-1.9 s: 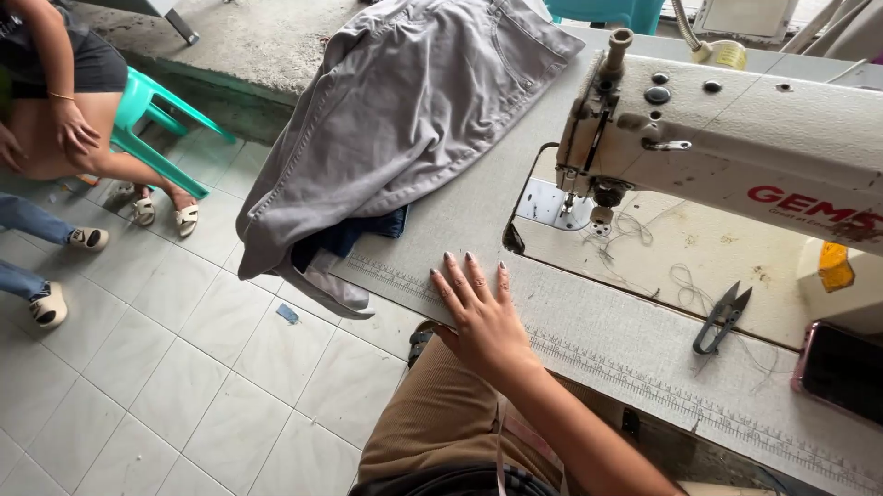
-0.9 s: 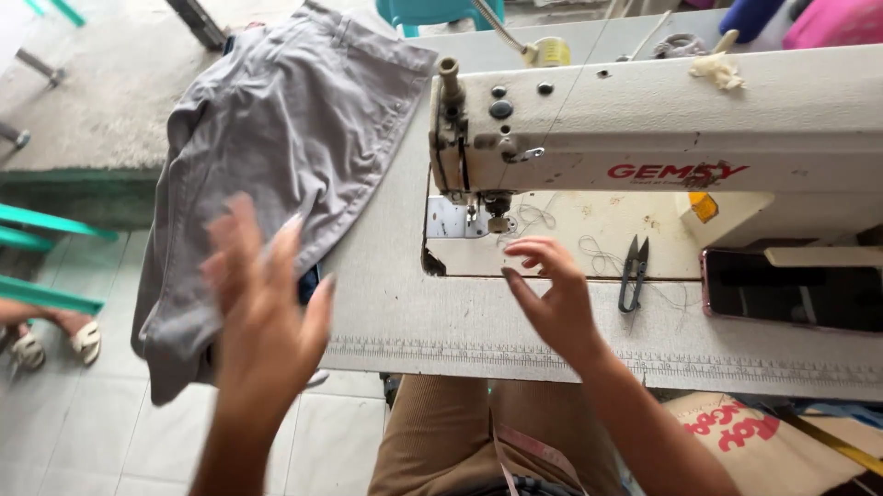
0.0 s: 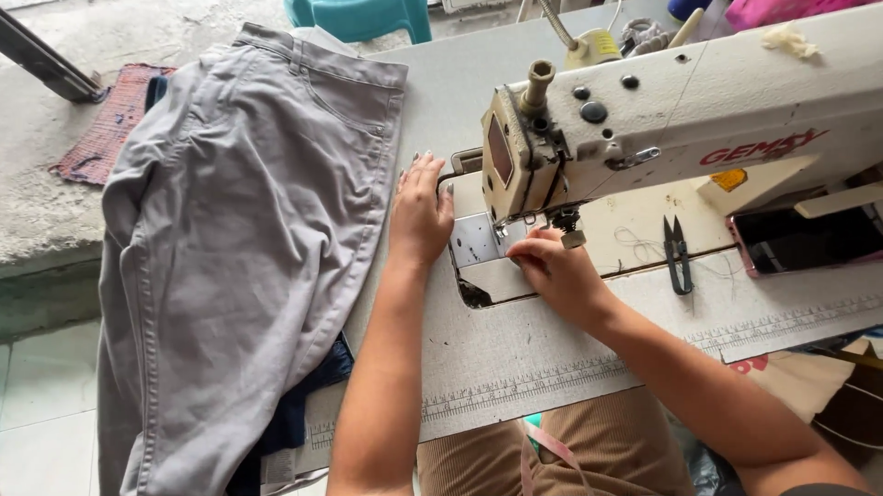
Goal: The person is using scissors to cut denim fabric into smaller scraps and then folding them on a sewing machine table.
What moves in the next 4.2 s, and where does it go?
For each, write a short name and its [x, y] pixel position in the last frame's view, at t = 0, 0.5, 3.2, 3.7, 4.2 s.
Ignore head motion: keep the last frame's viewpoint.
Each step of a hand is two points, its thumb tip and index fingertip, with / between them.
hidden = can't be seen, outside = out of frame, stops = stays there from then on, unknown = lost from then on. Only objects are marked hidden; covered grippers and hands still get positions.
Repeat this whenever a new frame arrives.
left hand: [443, 193]/[442, 160] [440, 189]/[443, 161] [423, 175]/[429, 159] stops
right hand: [516, 260]/[508, 255] [622, 186]/[636, 198] unknown

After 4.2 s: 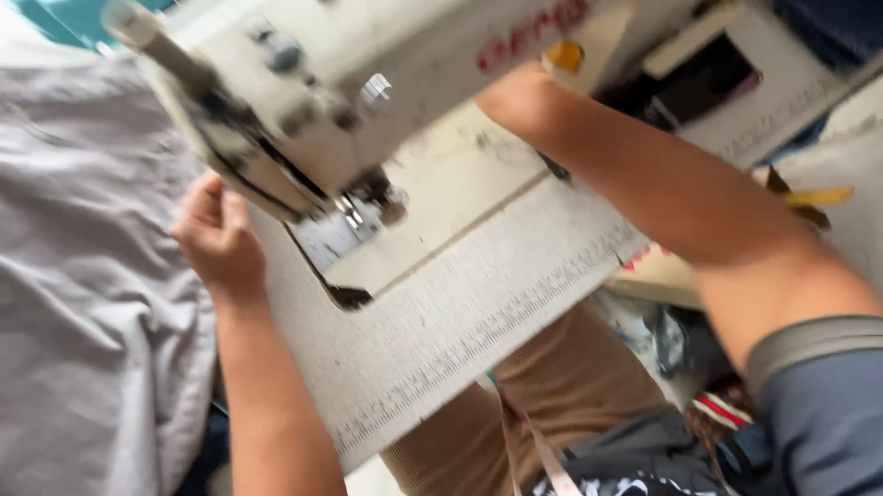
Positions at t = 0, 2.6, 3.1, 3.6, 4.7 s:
blue denim hem scrap: [835, 28] outside outside [445, 341] [436, 286]
right hand: [509, 76]/[491, 76] outside outside [532, 356]/[507, 341] [492, 228]/[477, 192]

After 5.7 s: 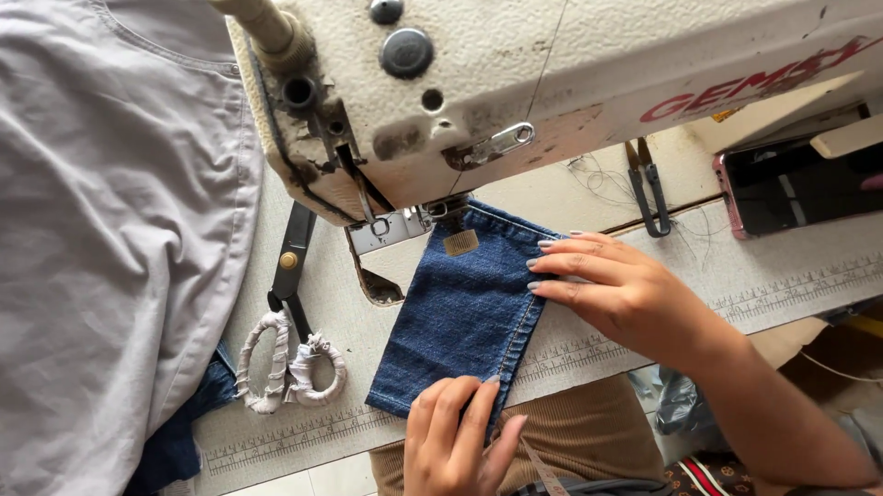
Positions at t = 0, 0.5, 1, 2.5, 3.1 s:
blue denim hem scrap: [466, 314] [462, 303] [472, 296] [467, 302] [468, 312]
left hand: [520, 413]/[494, 386] [486, 414]/[479, 408] [503, 379]/[491, 376] [468, 434]/[473, 417] [409, 448]/[377, 403]
right hand: [559, 299]/[536, 294] [563, 290]/[546, 290] [544, 337]/[516, 327] [546, 359]/[530, 317] [501, 362]/[516, 298]

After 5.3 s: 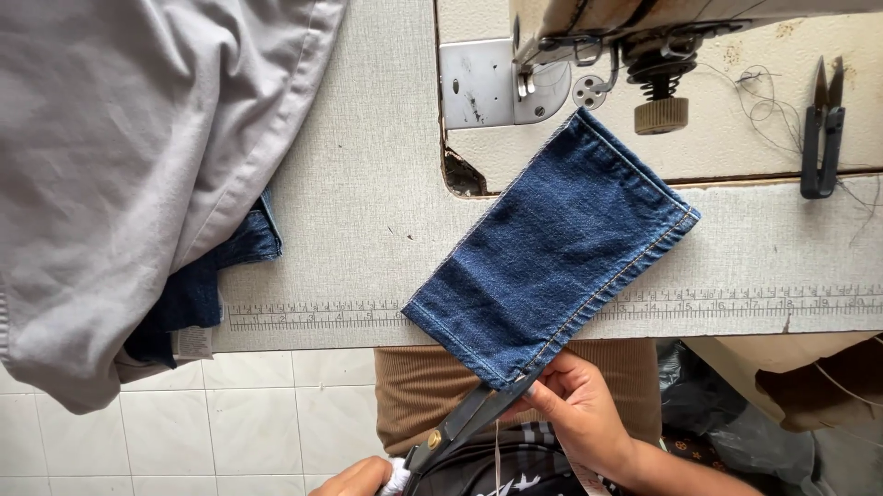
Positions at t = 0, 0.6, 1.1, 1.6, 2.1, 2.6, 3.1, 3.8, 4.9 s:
blue denim hem scrap: [549, 248] [548, 254] [545, 257] [540, 271] [533, 271] [531, 268] [529, 268] [529, 276] [521, 288]
right hand: [523, 385]/[512, 373] [521, 391]/[508, 380] [517, 395]/[506, 384] [505, 406]/[493, 410] [510, 400]/[498, 392] [520, 379]/[510, 375] [518, 378]/[507, 370] [530, 384]/[514, 369] [542, 371]/[535, 370]

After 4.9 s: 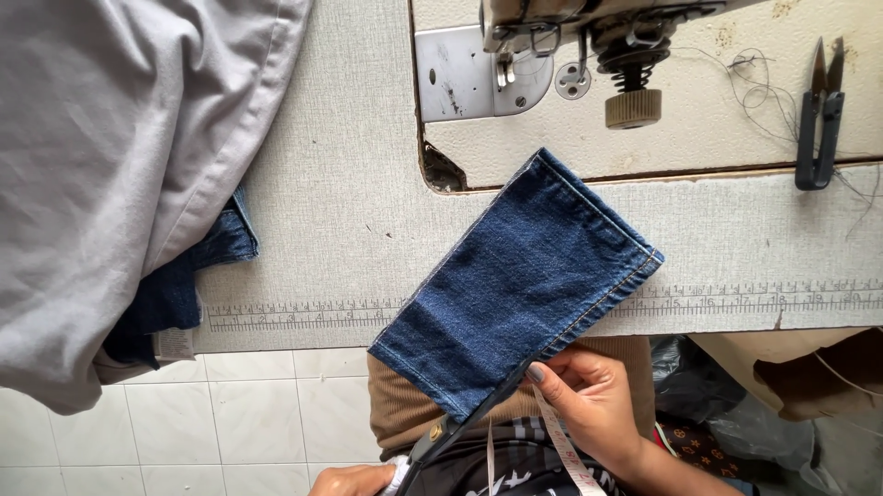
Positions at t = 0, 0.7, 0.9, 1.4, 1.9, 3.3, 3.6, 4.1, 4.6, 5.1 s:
large black scissors with cloth-wrapped handles: [444, 427] [448, 426] [447, 428] [443, 429] [444, 425] [451, 422] [449, 418] [463, 412] [465, 405] [474, 406]
blue denim hem scrap: [516, 284] [510, 297] [509, 299] [504, 299] [507, 306] [503, 324] stops
left hand: [391, 483]/[409, 488] [405, 479]/[397, 492] [406, 484]/[408, 481] [397, 493]/[407, 485] [410, 484]/[395, 472] [428, 484]/[418, 460] [428, 472]/[411, 468] [429, 455]/[421, 449] [449, 457]/[445, 398] [468, 459]/[457, 424]
right hand: [537, 369]/[531, 367] [533, 378]/[523, 375] [530, 381]/[520, 374] [533, 377]/[525, 367] [553, 370]/[547, 365] [560, 381]/[551, 363] [554, 376]/[547, 360] [597, 361]/[592, 349] [597, 363]/[590, 353] [597, 363]/[589, 356]

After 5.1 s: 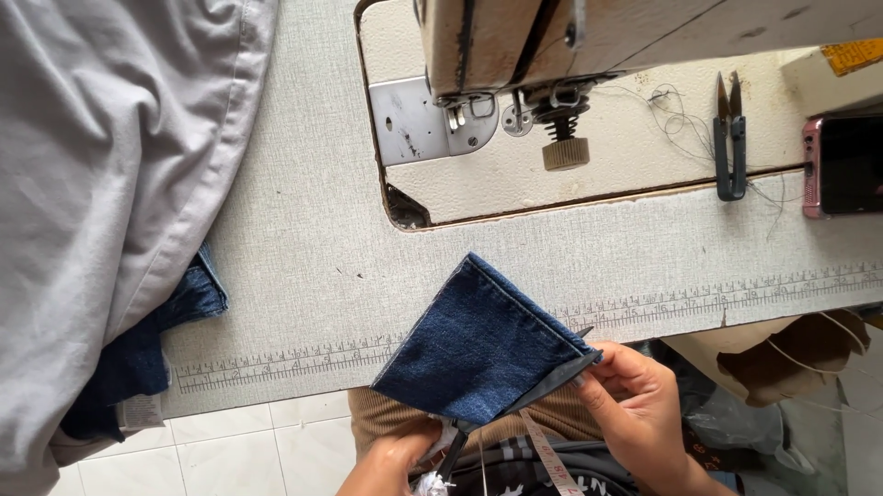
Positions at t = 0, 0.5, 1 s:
large black scissors with cloth-wrapped handles: [462, 434] [457, 433] [505, 400]
left hand: [461, 489]/[447, 455] [454, 480]/[452, 425] [455, 467]/[456, 421]
right hand: [573, 376]/[565, 370] [589, 365]/[582, 341] [585, 369]/[581, 351]

